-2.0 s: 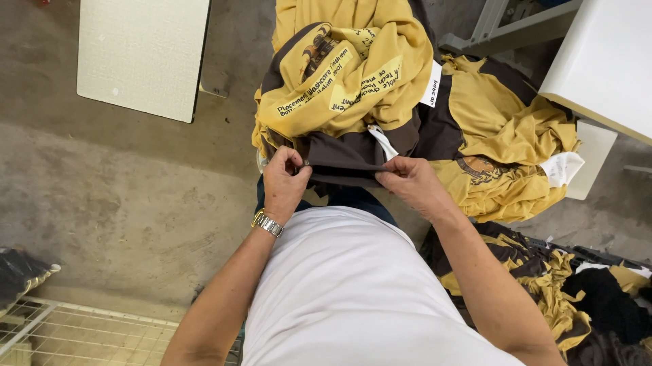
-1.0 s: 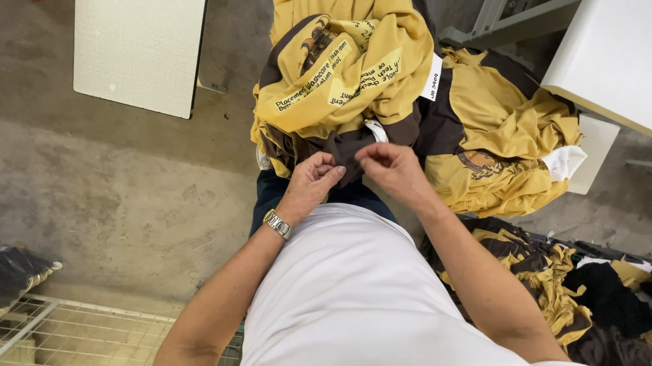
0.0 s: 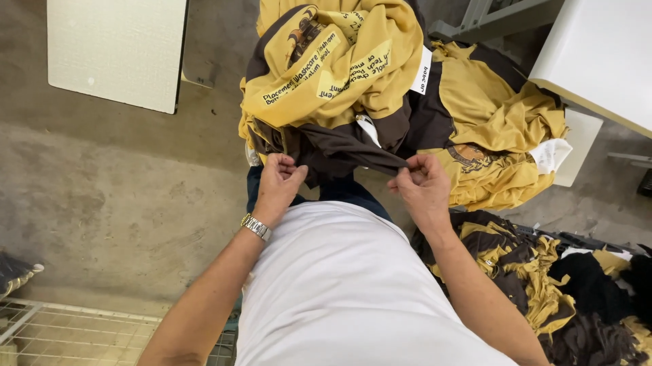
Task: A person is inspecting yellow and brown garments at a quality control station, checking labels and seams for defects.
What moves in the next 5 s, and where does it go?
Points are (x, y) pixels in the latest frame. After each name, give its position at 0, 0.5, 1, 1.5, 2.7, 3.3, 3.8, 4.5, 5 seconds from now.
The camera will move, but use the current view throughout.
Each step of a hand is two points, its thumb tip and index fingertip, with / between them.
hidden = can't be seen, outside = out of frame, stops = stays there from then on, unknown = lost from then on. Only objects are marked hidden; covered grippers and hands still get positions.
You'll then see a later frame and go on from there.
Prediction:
left hand: (304, 166)/(291, 163) (322, 161)/(318, 157) (301, 160)/(298, 152) (310, 168)/(299, 147) (325, 178)/(315, 172) (344, 163)/(325, 157) (329, 165)/(322, 162) (328, 165)/(322, 159) (335, 168)/(327, 165)
right hand: (403, 173)/(406, 167) (383, 188)/(392, 181) (394, 185)/(400, 179) (401, 189)/(408, 183) (404, 188)/(410, 181) (406, 190)/(411, 184) (406, 183)/(412, 178) stops

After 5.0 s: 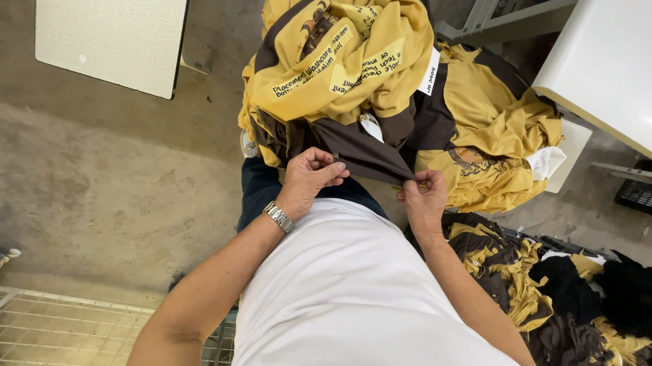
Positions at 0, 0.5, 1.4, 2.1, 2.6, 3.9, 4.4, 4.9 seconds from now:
left hand: (343, 165)/(335, 162) (343, 166)/(335, 160) (337, 163)/(332, 156) (319, 150)/(317, 148) (315, 148)/(323, 149) (314, 158)/(309, 162) (317, 163)/(310, 163) (323, 164)/(321, 158)
right hand: (410, 182)/(416, 179) (407, 183)/(412, 179) (405, 183)/(411, 179) (391, 176)/(395, 169) (331, 161)/(328, 127) (356, 182)/(355, 164) (368, 182)/(368, 167) (376, 186)/(382, 175)

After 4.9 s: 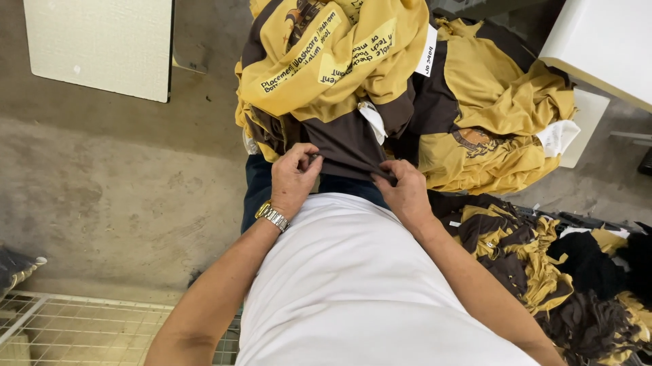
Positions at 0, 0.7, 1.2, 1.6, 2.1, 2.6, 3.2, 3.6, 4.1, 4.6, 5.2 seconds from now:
left hand: (320, 159)/(316, 153) (299, 154)/(299, 152) (304, 162)/(308, 155) (310, 166)/(311, 159) (302, 163)/(303, 160) (311, 160)/(302, 155) (307, 162)/(303, 157) (319, 161)/(306, 150) (311, 163)/(298, 143) (304, 159)/(294, 141) (321, 159)/(309, 140)
right hand: (376, 177)/(381, 165) (380, 176)/(386, 168) (377, 178)/(378, 163) (367, 177)/(370, 162) (372, 174)/(374, 167) (377, 182)/(381, 177) (385, 182)/(389, 176) (348, 174)/(355, 155) (334, 149)/(330, 148) (321, 150)/(313, 148) (316, 143)/(314, 143)

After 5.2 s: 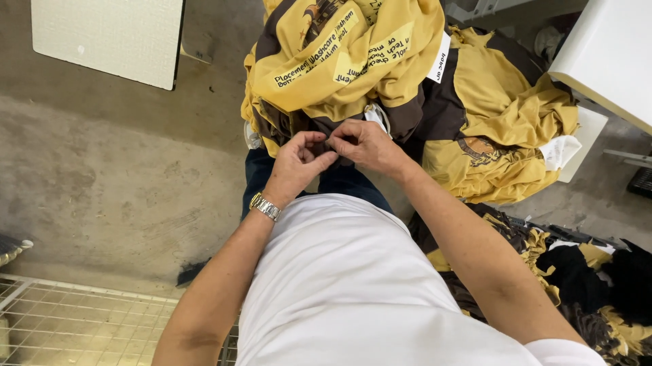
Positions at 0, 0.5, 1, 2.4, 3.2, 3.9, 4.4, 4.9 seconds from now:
left hand: (333, 158)/(322, 137) (324, 142)/(329, 141) (320, 149)/(317, 148) (339, 109)/(351, 95) (339, 115)/(337, 122) (329, 126)/(334, 127) stops
right hand: (330, 141)/(328, 141) (336, 137)/(335, 144) (340, 148)/(336, 141) (360, 132)/(353, 99) (357, 119)/(353, 116) (341, 123)/(340, 127) (341, 121)/(343, 128) (339, 131)/(336, 127)

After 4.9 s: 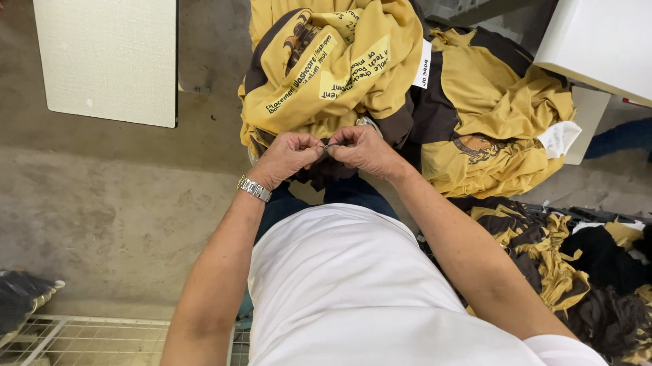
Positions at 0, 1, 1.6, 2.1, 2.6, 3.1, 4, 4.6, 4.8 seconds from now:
left hand: (323, 152)/(325, 153) (318, 155)/(322, 157) (317, 150)/(321, 155) (325, 154)/(327, 151) (329, 155)/(330, 151) (331, 146)/(336, 140) (328, 168)/(333, 163) (333, 189)/(330, 177) (333, 181)/(331, 168)
right hand: (329, 152)/(327, 149) (328, 156)/(326, 153) (328, 155)/(328, 154) (333, 148)/(334, 154) (334, 153)/(334, 154) (336, 163)/(337, 158) (342, 175)/(341, 163) (339, 162)/(337, 172) (334, 172)/(330, 178)

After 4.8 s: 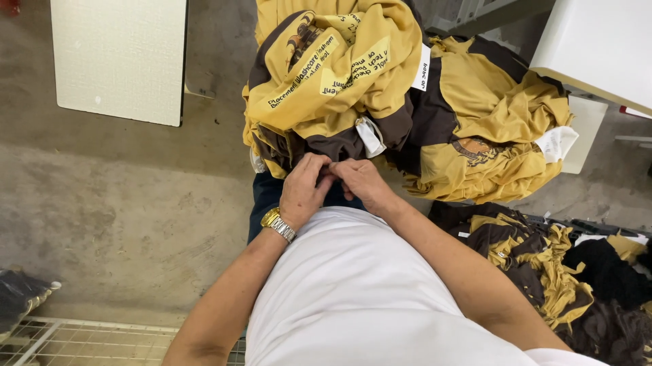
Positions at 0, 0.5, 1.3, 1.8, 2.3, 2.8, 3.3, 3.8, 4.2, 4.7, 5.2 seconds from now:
yellow and brown shirt with taped notes: (328, 83) (329, 85) (332, 84) (331, 84) (331, 82) (328, 84) (328, 83) (329, 82) (330, 82) (337, 83) (346, 89)
left hand: (332, 176)/(330, 163) (306, 168)/(300, 160) (329, 179)/(322, 162) (318, 174)/(316, 168) (305, 164)/(311, 162) (318, 179)/(306, 172) (330, 177)/(332, 174) (337, 173)/(340, 168) (338, 167)/(341, 172) (310, 130)/(292, 106) (313, 128)/(298, 137)
right hand: (333, 168)/(329, 174) (324, 166)/(342, 141) (388, 174)/(393, 168) (397, 180)/(402, 172) (394, 190)/(397, 180) (368, 190)/(372, 168) (355, 162)/(344, 141) (354, 160)/(348, 161) (364, 164)/(357, 158) (405, 242)/(382, 243) (411, 280)/(406, 255)

